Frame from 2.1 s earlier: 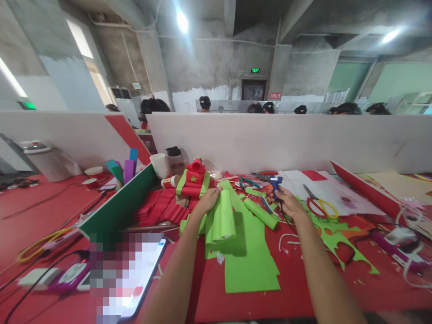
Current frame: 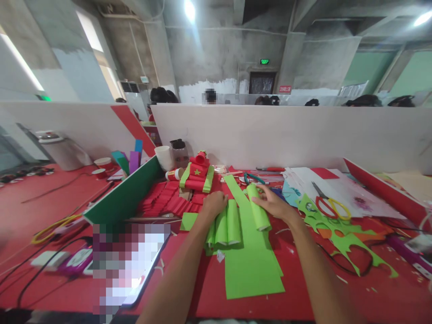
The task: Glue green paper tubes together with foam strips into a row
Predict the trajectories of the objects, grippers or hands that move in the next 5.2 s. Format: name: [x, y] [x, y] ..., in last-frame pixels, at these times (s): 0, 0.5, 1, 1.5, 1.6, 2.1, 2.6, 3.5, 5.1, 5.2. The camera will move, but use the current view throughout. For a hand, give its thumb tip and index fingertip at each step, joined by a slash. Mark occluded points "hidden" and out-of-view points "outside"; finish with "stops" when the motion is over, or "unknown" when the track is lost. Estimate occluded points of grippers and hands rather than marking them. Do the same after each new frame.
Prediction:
row of joined green paper tubes: [225, 224] [224, 224] [225, 224] [225, 224] [225, 224] [224, 226] [224, 226] [223, 227] [231, 197] [233, 194]
single green paper tube: [259, 207] [246, 219] [245, 221] [244, 221] [244, 221] [245, 222] [245, 223] [244, 223] [251, 198] [253, 196]
left hand: [227, 196]/[223, 201] [227, 196]/[223, 201] [227, 196]/[223, 201] [227, 196]/[223, 201] [227, 195]/[223, 199] [237, 218]/[235, 202] stops
right hand: [252, 200]/[252, 188] [241, 212]/[243, 198] [239, 214]/[241, 201] [241, 208]/[241, 202] [242, 206]/[242, 202] [244, 210]/[242, 205] [241, 213]/[241, 204] [237, 213]/[239, 202] [251, 191]/[249, 189] [253, 188]/[250, 187]

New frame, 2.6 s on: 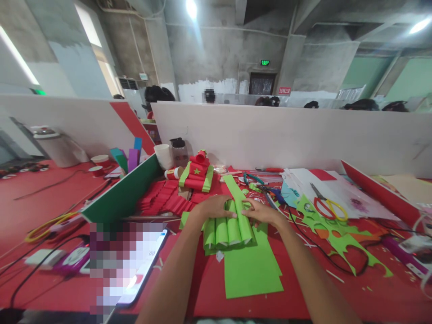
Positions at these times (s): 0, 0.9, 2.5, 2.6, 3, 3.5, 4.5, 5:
row of joined green paper tubes: [223, 226] [222, 227] [231, 196] [233, 194] [236, 192] [236, 192] [240, 188] [242, 189]
single green paper tube: [244, 222] [243, 223] [251, 198] [253, 196] [256, 191] [255, 193] [262, 191] [264, 191]
right hand: [240, 213]/[240, 203] [237, 213]/[238, 202] [251, 191]/[248, 189] [253, 188]/[250, 187] [256, 185]/[252, 180] [254, 187]/[251, 180] [252, 199]/[251, 186] [252, 197]/[254, 183]

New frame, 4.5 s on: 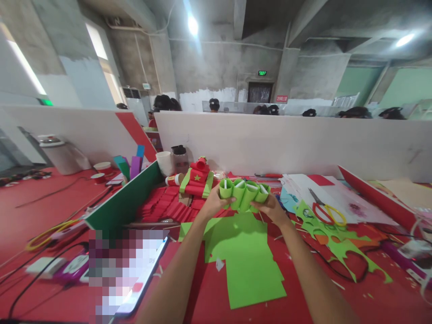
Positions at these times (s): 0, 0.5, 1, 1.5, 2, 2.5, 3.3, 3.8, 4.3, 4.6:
row of joined green paper tubes: [240, 193] [241, 195] [232, 209] [234, 217] [234, 214] [234, 214] [236, 212] [235, 213] [234, 216] [234, 222]
single green paper tube: [261, 196] [263, 197] [251, 213] [251, 221] [251, 214] [252, 215] [254, 212] [251, 211] stops
left hand: [238, 200]/[234, 185] [239, 202]/[235, 185] [230, 196]/[227, 195] [224, 204]/[220, 201] [224, 203]/[223, 198] [225, 204]/[224, 196] [225, 199]/[222, 196] [220, 200]/[219, 199] unknown
right hand: [251, 204]/[250, 191] [252, 202]/[253, 189] [251, 201]/[253, 190] [249, 213]/[248, 201] [252, 214]/[248, 202] [251, 215]/[248, 202] [251, 210]/[251, 199] [251, 208]/[249, 199] [253, 214]/[250, 201] [253, 218]/[251, 207]

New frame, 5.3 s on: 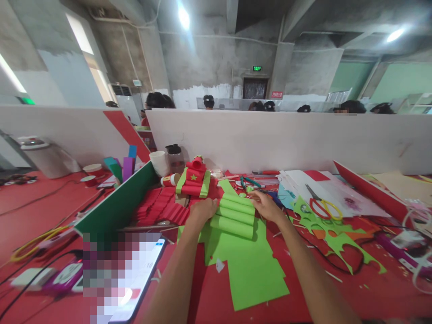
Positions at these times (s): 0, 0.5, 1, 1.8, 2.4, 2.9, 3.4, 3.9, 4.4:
left hand: [216, 199]/[211, 208] [223, 201]/[221, 203] [222, 201]/[218, 201] [220, 198]/[220, 195] [225, 198]/[224, 195] [225, 200]/[225, 196] [223, 202]/[225, 200] [222, 204]/[225, 202] [216, 197]/[219, 196]
right hand: [252, 201]/[247, 195] [257, 216]/[251, 199] [251, 207]/[246, 195] [251, 201]/[248, 197] [253, 199]/[252, 196] [252, 203]/[251, 199] [246, 207]/[244, 202] [244, 207]/[242, 205] [243, 213]/[241, 198]

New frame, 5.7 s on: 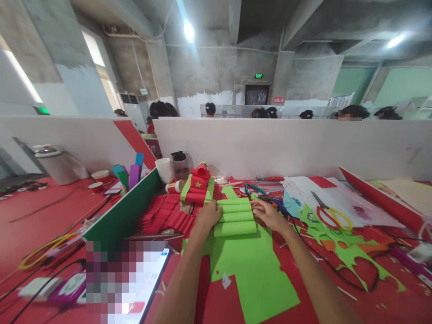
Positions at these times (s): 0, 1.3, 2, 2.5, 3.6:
green foam scrap with cutouts: [344, 247] [344, 247] [344, 247] [335, 238] [330, 225]
left hand: [220, 207]/[217, 208] [219, 204]/[216, 204] [241, 210]/[241, 213] [246, 213]/[247, 217] [320, 231]/[326, 227]
right hand: [254, 212]/[249, 203] [257, 215]/[250, 210] [262, 213]/[261, 213] [324, 238]/[304, 215] [328, 222]/[319, 211]

